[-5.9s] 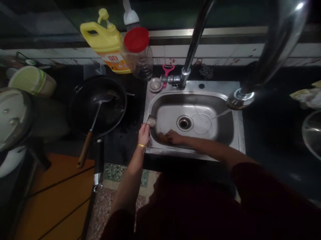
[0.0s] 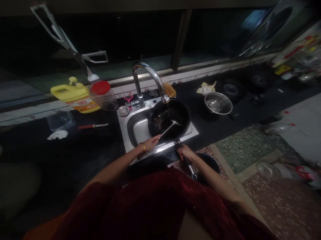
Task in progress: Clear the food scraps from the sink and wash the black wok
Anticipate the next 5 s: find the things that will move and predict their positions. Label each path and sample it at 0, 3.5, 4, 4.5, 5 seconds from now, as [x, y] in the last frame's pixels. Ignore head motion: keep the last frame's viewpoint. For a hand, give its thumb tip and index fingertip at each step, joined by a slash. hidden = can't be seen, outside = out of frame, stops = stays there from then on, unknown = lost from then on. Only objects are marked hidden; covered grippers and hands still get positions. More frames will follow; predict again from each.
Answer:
black wok: [170, 119] [169, 120] [170, 120] [170, 116] [177, 112]
metal spatula with wooden handle: [166, 131] hidden [122, 126] stops
orange dishcloth: [170, 91] hidden [186, 118] [152, 120] [173, 117]
right hand: [176, 152]/[179, 149] [176, 153]/[177, 149] [177, 154]/[177, 149] [187, 148]/[187, 145] [194, 146]/[195, 143]

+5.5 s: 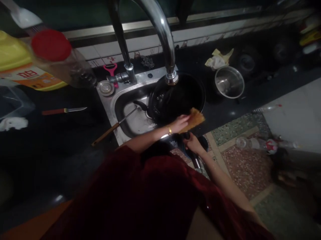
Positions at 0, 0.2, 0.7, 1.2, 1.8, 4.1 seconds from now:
black wok: [178, 102] [175, 101] [172, 104] [169, 109] [166, 105] [161, 109]
orange dishcloth: [194, 119] [164, 122] [165, 108] [164, 93] [159, 101] hidden
left hand: [185, 124]/[189, 120] [160, 122]/[164, 121] [168, 115]/[168, 108] [164, 102]/[166, 95] [158, 104]/[162, 103] unknown

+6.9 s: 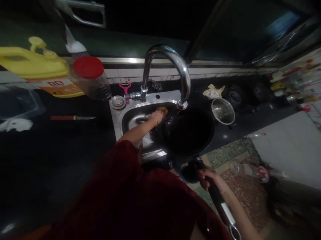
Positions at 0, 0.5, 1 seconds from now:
right hand: [199, 171]/[203, 175] [196, 173]/[199, 174] [199, 171]/[197, 169]

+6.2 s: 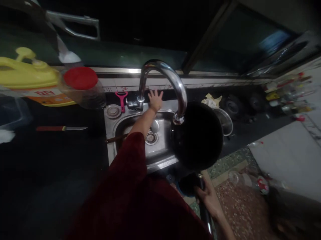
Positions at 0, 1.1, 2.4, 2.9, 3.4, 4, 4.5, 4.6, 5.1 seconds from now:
black wok: [197, 135] [164, 137] [142, 146] [142, 146] [159, 136] [173, 142] [189, 135] [191, 138] [195, 158]
steel wool scrubber: [155, 94] [119, 158] hidden [27, 96] [139, 138] [128, 170] [136, 163] [139, 160] [189, 151]
left hand: [161, 101]/[161, 96] [110, 148]/[118, 149] unknown
right hand: [192, 186]/[194, 182] [175, 172]/[176, 173] [51, 75]/[33, 63] [53, 90]/[31, 68] [184, 174]/[183, 178] [186, 172]/[186, 165] [202, 166]/[200, 159] [203, 174]/[202, 167] [201, 205]/[196, 194]

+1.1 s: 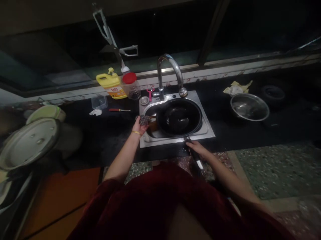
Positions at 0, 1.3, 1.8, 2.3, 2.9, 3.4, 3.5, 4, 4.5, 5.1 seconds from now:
black wok: [179, 118] [158, 116] [158, 116] [174, 117] [181, 115] [196, 109] [196, 110] [205, 134] [208, 133] [210, 134]
steel wool scrubber: [144, 121] hidden [110, 87] [157, 112] [147, 124] [154, 125] [156, 124] [199, 127] [212, 133] [188, 131]
right hand: [185, 144]/[188, 146] [117, 78]/[112, 74] [118, 82]/[112, 73] [194, 147]/[195, 152] [193, 139]/[193, 135] [210, 137]/[209, 132] [208, 142]/[209, 137] [205, 168]/[204, 164] [229, 156]/[226, 155] [192, 130]/[189, 128]

